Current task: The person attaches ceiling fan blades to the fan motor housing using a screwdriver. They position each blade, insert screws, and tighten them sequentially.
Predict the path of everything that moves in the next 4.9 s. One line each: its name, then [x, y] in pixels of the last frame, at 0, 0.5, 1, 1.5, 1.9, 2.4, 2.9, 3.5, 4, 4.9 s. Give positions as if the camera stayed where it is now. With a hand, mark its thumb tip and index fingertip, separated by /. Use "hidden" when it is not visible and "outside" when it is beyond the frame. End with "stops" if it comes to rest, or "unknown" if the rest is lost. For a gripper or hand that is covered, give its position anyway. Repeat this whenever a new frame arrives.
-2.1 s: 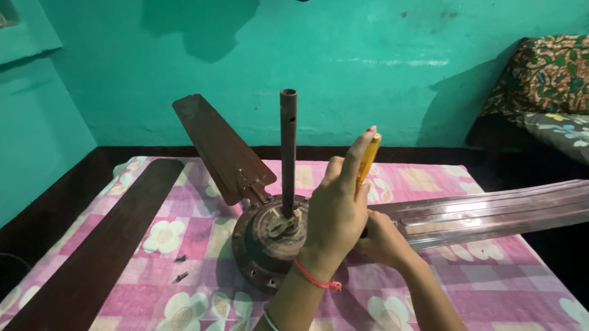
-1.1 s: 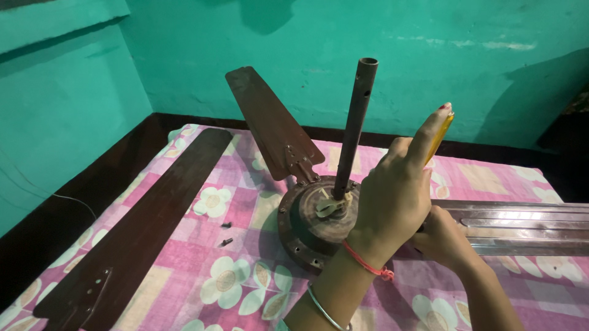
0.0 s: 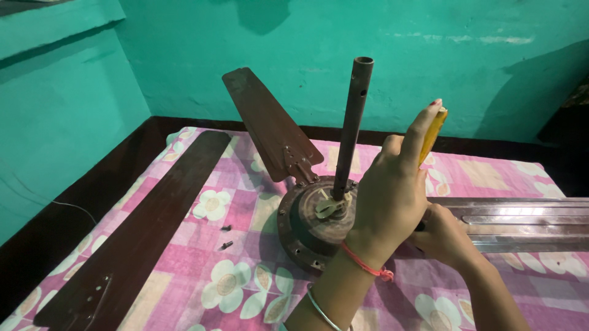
yellow-handled screwdriver: [421, 158] [421, 154] [424, 157] [421, 153] [421, 153] [420, 159] [424, 156] [423, 166] [440, 172] [431, 179]
left hand: [422, 164]/[434, 102] [415, 165]/[430, 103] [426, 166]/[433, 107] [423, 166]/[430, 104] [424, 166]/[430, 103] [425, 159]/[431, 102] [423, 161]/[435, 107] [427, 174]/[433, 107] [432, 184]/[458, 110] [362, 144]/[357, 149]
right hand: [401, 232]/[406, 225] [403, 235]/[405, 223] [411, 234]/[413, 229] [405, 233]/[405, 220] [408, 232]/[405, 216] [408, 232]/[408, 219] [411, 232]/[411, 223] [431, 189]/[424, 159] [440, 183]/[492, 129] [433, 178]/[483, 125]

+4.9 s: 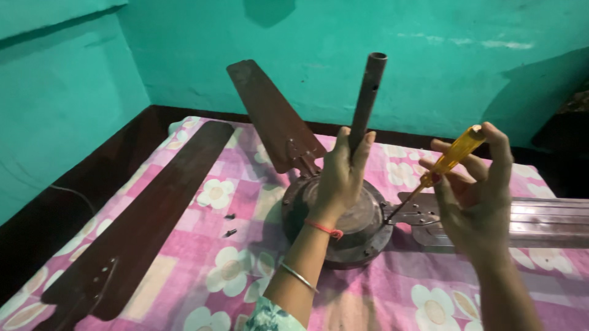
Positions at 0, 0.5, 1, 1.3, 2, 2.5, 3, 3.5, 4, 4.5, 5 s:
yellow-handled screwdriver: [434, 175] [423, 166] [422, 162] [419, 164] [422, 164] [420, 166] [423, 170] [426, 176] [422, 178] stops
brown ceiling fan motor with downrod and two blades: [339, 213] [334, 213] [341, 210] [344, 211] [345, 210] [347, 212] [345, 218] [338, 225] stops
left hand: [370, 139]/[364, 144] [369, 141]/[362, 145] [371, 143]/[366, 141] [373, 143]/[366, 139] [372, 142]/[365, 146] [369, 143]/[364, 150] [368, 147]/[362, 150] [361, 153]/[354, 142] [364, 151]/[358, 146] stops
right hand: [436, 174]/[486, 124] [426, 167]/[456, 105] [425, 162]/[456, 108] [426, 162]/[449, 104] [424, 163]/[451, 105] [417, 162]/[450, 104] [421, 166]/[461, 109] [430, 168]/[470, 109] [423, 170]/[449, 110] [422, 171]/[448, 115] [420, 173]/[455, 116]

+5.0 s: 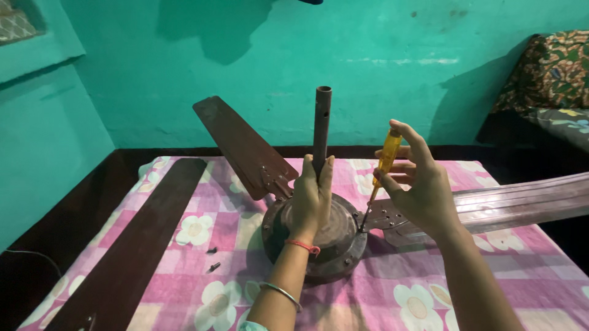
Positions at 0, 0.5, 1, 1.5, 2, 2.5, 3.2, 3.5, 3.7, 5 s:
left hand: [330, 160]/[324, 165] [330, 160]/[326, 165] [330, 158]/[325, 168] [328, 166]/[322, 166] [331, 168]/[326, 169] [331, 171]/[323, 170] [323, 179]/[319, 171] [331, 181]/[314, 180] [334, 177]/[311, 170] [332, 162]/[316, 156]

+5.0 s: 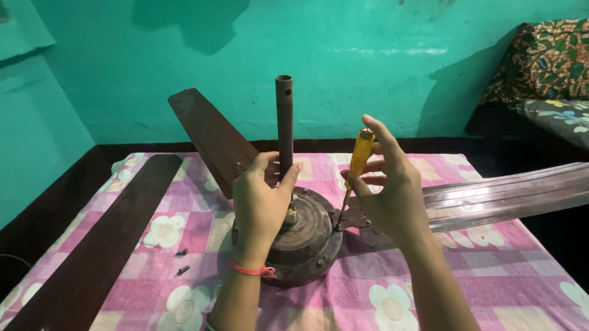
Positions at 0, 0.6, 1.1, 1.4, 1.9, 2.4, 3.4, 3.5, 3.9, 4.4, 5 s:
left hand: [300, 161]/[284, 155] [299, 168]/[292, 154] [303, 168]/[280, 173] [301, 168]/[288, 160] [300, 169]/[288, 161] [306, 184]/[298, 186] [302, 182]/[299, 194] stops
right hand: [345, 176]/[369, 119] [353, 169]/[368, 118] [347, 167]/[369, 120] [356, 171]/[370, 119] [348, 171]/[367, 125] [352, 168]/[368, 121] [345, 165]/[371, 122] [345, 165]/[372, 118] [361, 158]/[381, 124] [355, 163]/[374, 130] [356, 170]/[369, 122]

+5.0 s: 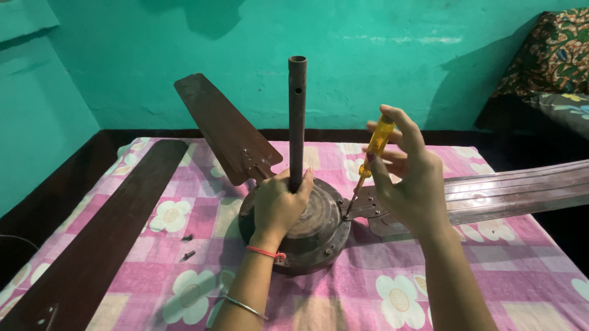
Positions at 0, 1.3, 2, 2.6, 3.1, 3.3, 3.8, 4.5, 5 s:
yellow-handled screwdriver: [365, 169] [367, 167] [346, 275] [335, 314] stops
left hand: [310, 170]/[306, 181] [311, 170]/[308, 179] [302, 177]/[282, 159] [291, 239]/[270, 203] [259, 262]/[270, 244] [265, 265]/[270, 245] [274, 275]/[281, 260] [264, 269]/[271, 258] [251, 266]/[261, 253]
right hand: [370, 157]/[386, 107] [368, 155]/[387, 109] [324, 285]/[311, 260] [336, 278]/[332, 253] [344, 265]/[326, 244] [343, 265]/[328, 242] [341, 260]/[336, 241] [348, 259]/[334, 241] [335, 276]/[323, 256]

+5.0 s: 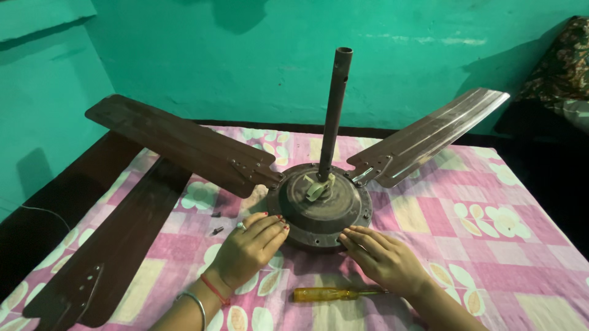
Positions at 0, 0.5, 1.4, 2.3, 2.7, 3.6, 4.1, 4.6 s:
brown ceiling fan motor with downrod and two blades: [320, 200] [324, 201] [323, 202] [315, 201] [312, 198] [312, 196] stops
left hand: [276, 239]/[285, 229] [287, 245]/[298, 231] [294, 247]/[286, 190] [276, 241]/[264, 238] [281, 243]/[269, 242] [198, 226]/[178, 206] [168, 221]/[152, 201] [150, 218]/[123, 209]
right hand: [352, 254]/[342, 234] [362, 246]/[357, 228] [354, 252]/[347, 231] [363, 235]/[357, 219] [374, 216]/[365, 205] [291, 213]/[287, 208] [194, 207]/[194, 195] [153, 260]/[148, 237]

